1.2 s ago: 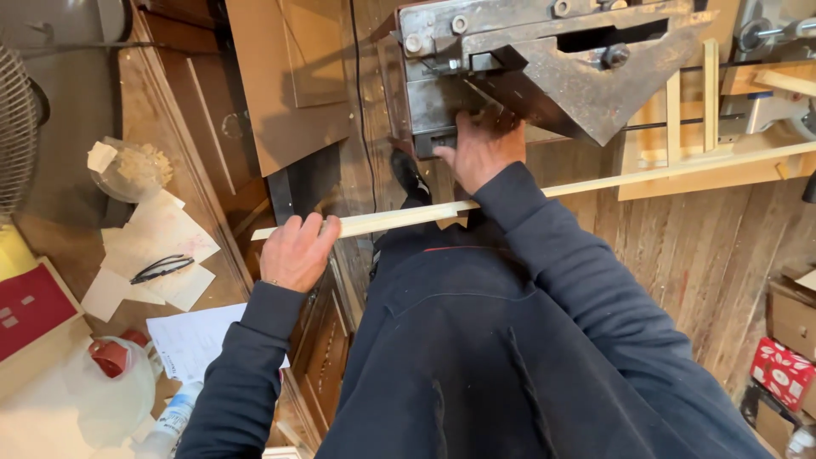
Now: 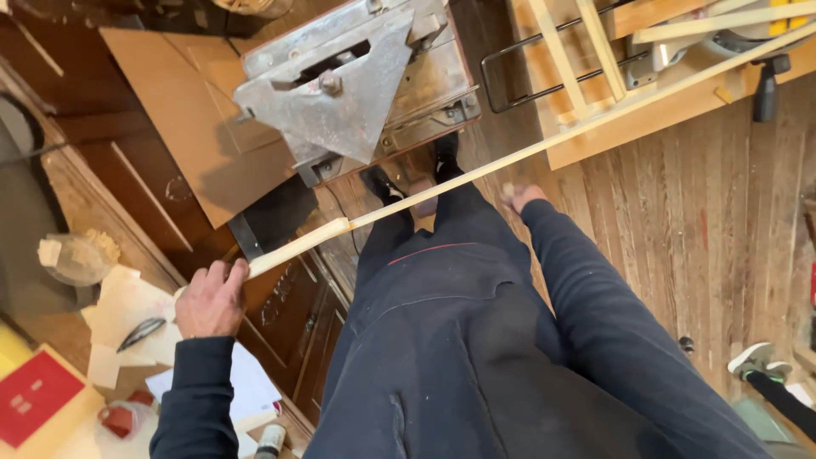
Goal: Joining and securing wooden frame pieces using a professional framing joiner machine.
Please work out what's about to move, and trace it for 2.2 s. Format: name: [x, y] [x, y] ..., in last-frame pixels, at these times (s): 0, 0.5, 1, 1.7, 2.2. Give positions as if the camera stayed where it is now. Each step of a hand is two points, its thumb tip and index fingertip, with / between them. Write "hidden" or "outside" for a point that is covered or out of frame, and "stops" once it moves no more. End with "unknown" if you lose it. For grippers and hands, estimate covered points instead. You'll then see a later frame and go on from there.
long pale wooden moulding strip bunched with a shorter piece: [491, 167] [484, 173] [459, 142] [431, 165] [439, 163]
left hand: [235, 279]/[242, 266] [243, 282]/[249, 268] [235, 252]/[241, 238] [234, 258]/[237, 243] [232, 261]/[234, 250]
right hand: [504, 196]/[512, 199] [506, 191]/[517, 174] [543, 114]/[538, 103] [500, 137]/[503, 127] [337, 178]/[364, 128]

